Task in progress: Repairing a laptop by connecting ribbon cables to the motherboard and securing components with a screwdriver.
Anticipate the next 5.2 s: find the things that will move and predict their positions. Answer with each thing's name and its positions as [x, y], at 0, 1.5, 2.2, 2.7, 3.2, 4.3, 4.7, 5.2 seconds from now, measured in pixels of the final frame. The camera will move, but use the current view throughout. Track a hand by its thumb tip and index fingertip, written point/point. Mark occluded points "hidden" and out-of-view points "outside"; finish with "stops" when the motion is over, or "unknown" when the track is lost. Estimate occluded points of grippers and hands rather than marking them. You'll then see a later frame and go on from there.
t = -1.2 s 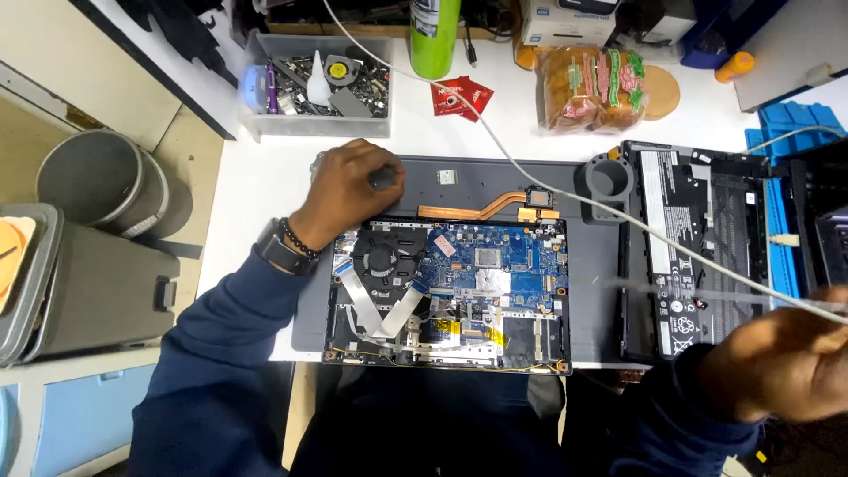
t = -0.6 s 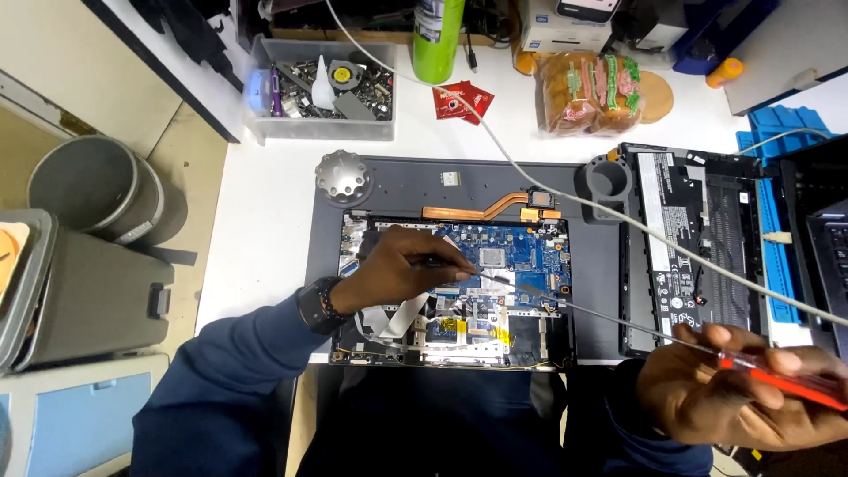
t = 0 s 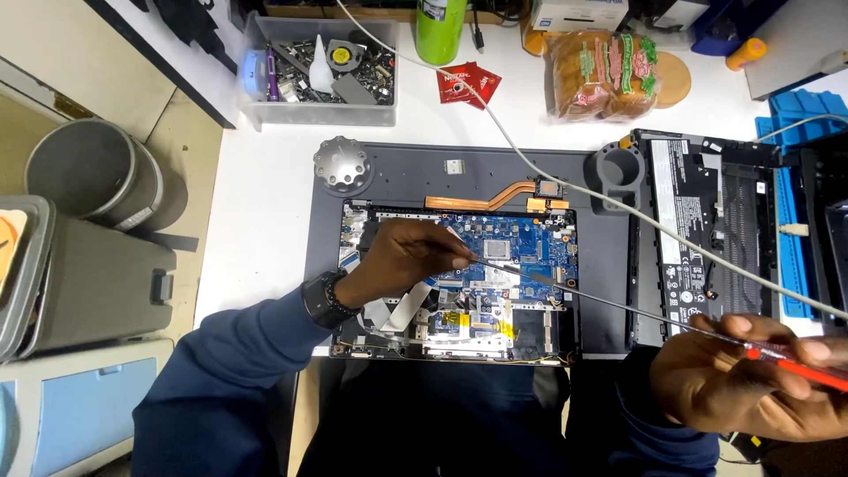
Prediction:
long red-handled screwdriver: [729, 342] [660, 253] [681, 264] [676, 323] [630, 251] [549, 209] [535, 206] [501, 207]
thin black precision screwdriver: [466, 258] [450, 212] hidden hidden hidden hidden hidden hidden
left hand: [463, 266]/[468, 254] [422, 210]/[421, 205] [437, 283]/[441, 176] [407, 213]/[405, 189] [416, 237]/[416, 234] [421, 258]/[420, 233] stops
right hand: [789, 375]/[816, 363] [694, 266]/[744, 262] [724, 270]/[791, 255] [730, 393]/[730, 350] [669, 214]/[682, 276] [598, 193]/[598, 182] [572, 196]/[583, 189] [524, 216]/[539, 163]

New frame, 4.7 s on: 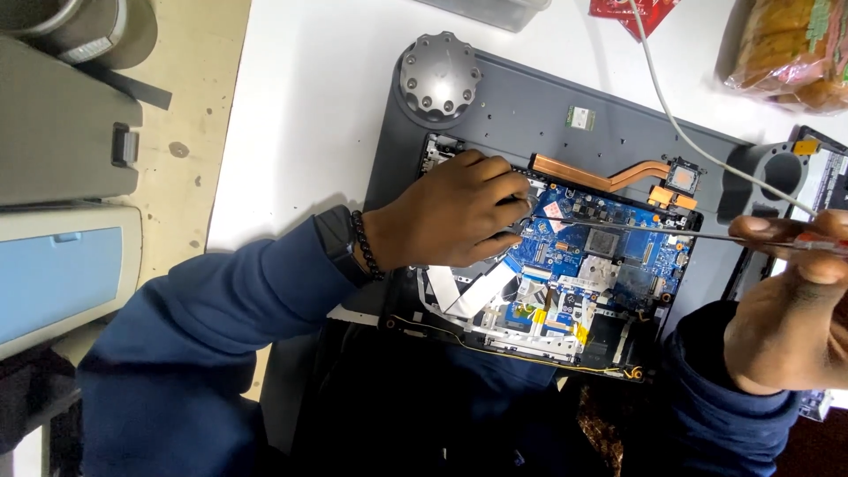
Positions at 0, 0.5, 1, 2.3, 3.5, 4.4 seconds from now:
long red-handled screwdriver: [729, 238] [720, 248] [839, 230] [737, 281] hidden [776, 195]
left hand: [519, 242]/[522, 208] [525, 245]/[532, 208] [790, 268]/[810, 238] [740, 276]/[737, 256] [709, 253]/[744, 234] [709, 205]/[647, 210]
right hand: [830, 263]/[816, 239] [756, 275]/[843, 218] [767, 202]/outside [675, 318]/[757, 265] [733, 183]/[806, 261] [840, 237]/[780, 180]

